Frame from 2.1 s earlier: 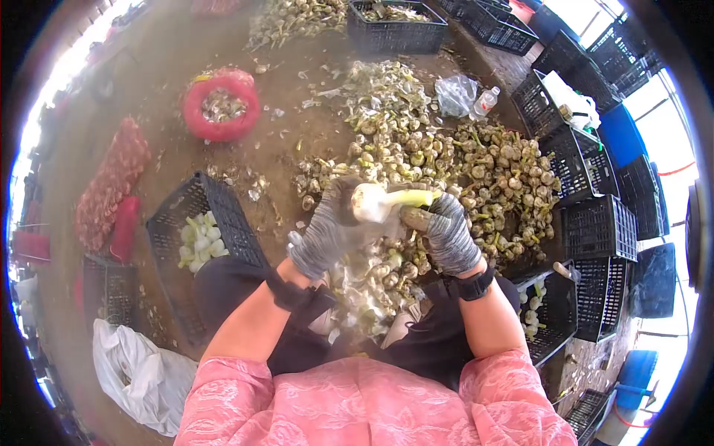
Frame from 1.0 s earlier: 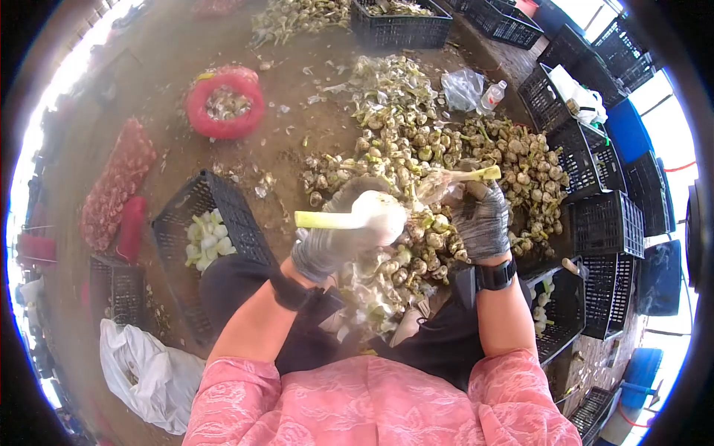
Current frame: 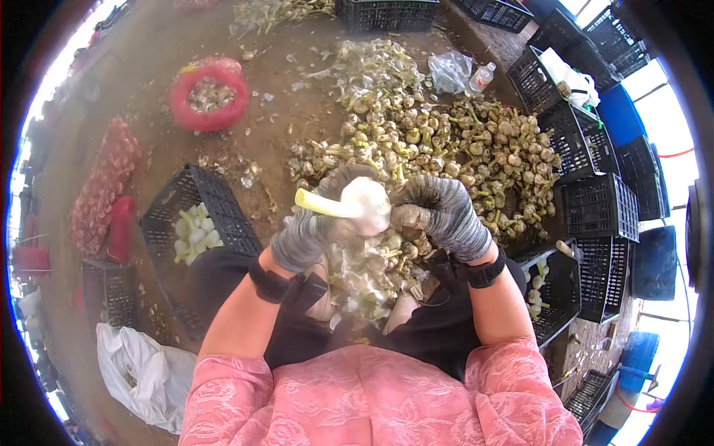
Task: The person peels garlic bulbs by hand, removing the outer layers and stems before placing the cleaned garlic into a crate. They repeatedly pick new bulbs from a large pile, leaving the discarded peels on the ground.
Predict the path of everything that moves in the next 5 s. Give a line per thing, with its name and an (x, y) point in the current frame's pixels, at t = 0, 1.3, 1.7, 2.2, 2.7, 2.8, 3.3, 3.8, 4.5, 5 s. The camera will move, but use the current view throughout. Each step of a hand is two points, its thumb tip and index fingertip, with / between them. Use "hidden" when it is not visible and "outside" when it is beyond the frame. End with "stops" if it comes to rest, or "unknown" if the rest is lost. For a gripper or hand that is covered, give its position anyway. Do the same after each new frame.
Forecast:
garlic bulb with green stem: (363, 206) (361, 204) (349, 199) (367, 196) (342, 199) (343, 200) (294, 167) hidden hidden hidden
garlic bulb with green stem: hidden hidden hidden hidden hidden hidden hidden hidden (357, 192) (374, 212)
left hand: (363, 233)/(367, 180) (368, 232)/(370, 172) (358, 210)/(356, 181) (345, 193)/(362, 172) (311, 197)/(333, 161) (312, 198)/(336, 161) (242, 172)/(264, 140) (128, 198)/(144, 172) (375, 209)/(370, 175) (400, 242)/(384, 189)
right hand: (396, 219)/(395, 203) (395, 203)/(391, 183) (420, 175)/(409, 167) (396, 199)/(400, 190) (403, 199)/(398, 166) (381, 216)/(380, 175) (348, 281)/(339, 264) (381, 240)/(385, 230) (401, 200)/(389, 187) (396, 211)/(393, 190)

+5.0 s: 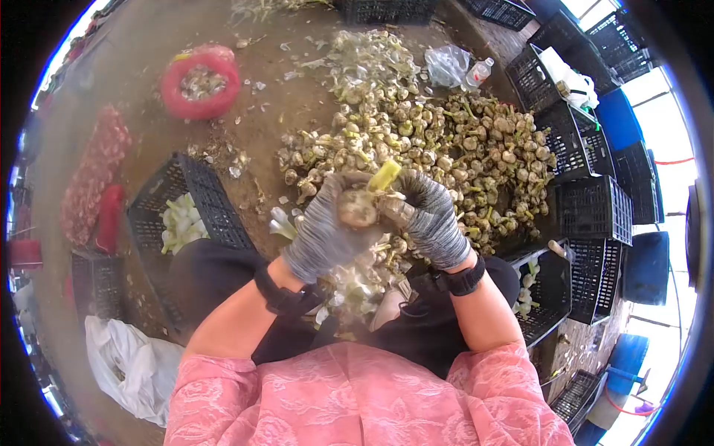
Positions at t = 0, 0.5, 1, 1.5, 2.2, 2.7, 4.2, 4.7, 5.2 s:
garlic bulb with green stem: (360, 205) (358, 207) (345, 200) (349, 183) (341, 206) (345, 193) (339, 185) (331, 195) (291, 181)
left hand: (387, 238)/(372, 181) (381, 237)/(368, 180) (339, 203)/(358, 174) (344, 198)/(343, 161) (346, 219)/(359, 173) (370, 230)/(346, 161) (343, 203)/(359, 170) (324, 185)/(346, 161) (267, 158)/(287, 147)
right hand: (384, 205)/(381, 183) (376, 206)/(374, 188) (388, 191)/(391, 178) (404, 196)/(396, 188) (442, 165)/(416, 161) (372, 216)/(380, 188) (375, 216)/(370, 194) (364, 209)/(367, 181) (412, 195)/(399, 184)

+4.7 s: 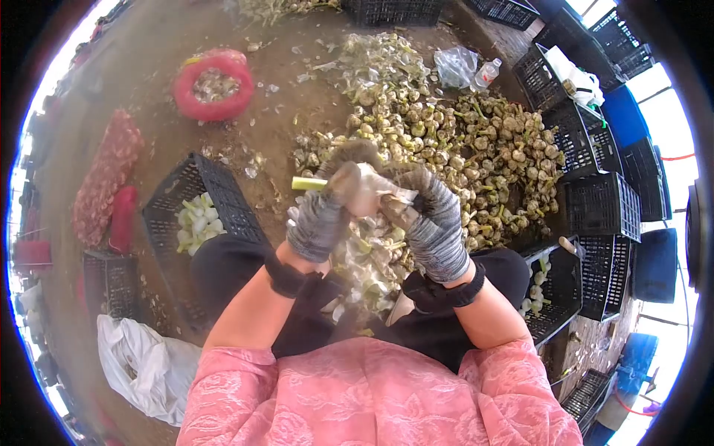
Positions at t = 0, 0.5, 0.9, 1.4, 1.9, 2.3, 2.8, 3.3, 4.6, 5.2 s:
garlic bulb with green stem: (357, 188) (316, 177) hidden hidden hidden hidden hidden hidden hidden hidden
garlic bulb with green stem: hidden hidden hidden hidden (360, 179) (365, 194) (363, 177) (358, 172) (377, 194) (353, 193)
left hand: (352, 178)/(369, 157) (293, 154)/(311, 145) (123, 201)/(136, 191) (268, 136)/(287, 136) (386, 209)/(364, 154) (392, 225)/(370, 168) (349, 169)/(372, 160) (360, 176)/(368, 155) (383, 225)/(380, 164) (352, 180)/(366, 180)
right hand: (388, 201)/(390, 175) (432, 189)/(420, 178) (385, 236)/(386, 223) (380, 183)/(379, 171) (395, 163)/(389, 142) (390, 191)/(383, 176) (399, 181)/(394, 158) (414, 182)/(397, 168) (412, 193)/(413, 181) (405, 189)/(398, 177)

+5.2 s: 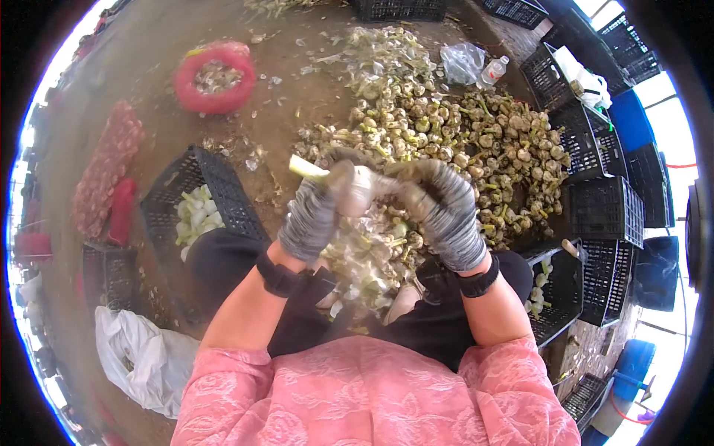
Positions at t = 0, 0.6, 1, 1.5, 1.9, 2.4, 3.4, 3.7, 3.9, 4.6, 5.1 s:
garlic bulb with green stem: (351, 188) (172, 168) hidden hidden hidden hidden hidden hidden hidden hidden hidden
garlic bulb with green stem: hidden hidden hidden (381, 196) (374, 195) (367, 185) (364, 188) (364, 185) (356, 192) (329, 180) (354, 203)
left hand: (351, 175)/(366, 176) (156, 162)/(173, 137) (170, 147)/(179, 138) (401, 224)/(388, 167) (405, 228)/(383, 168) (341, 173)/(397, 184) (362, 212)/(370, 156) (375, 197)/(366, 159) (348, 180)/(376, 174) (311, 157)/(342, 150) (357, 185)/(369, 171)
right hand: (407, 186)/(400, 174) (370, 266)/(359, 241) (419, 187)/(426, 188) (404, 193)/(407, 159) (403, 199)/(402, 168) (409, 188)/(406, 168) (419, 262)/(399, 214) (394, 208)/(394, 196) (430, 173)/(412, 167) (386, 214)/(378, 183) (373, 212)/(377, 197)

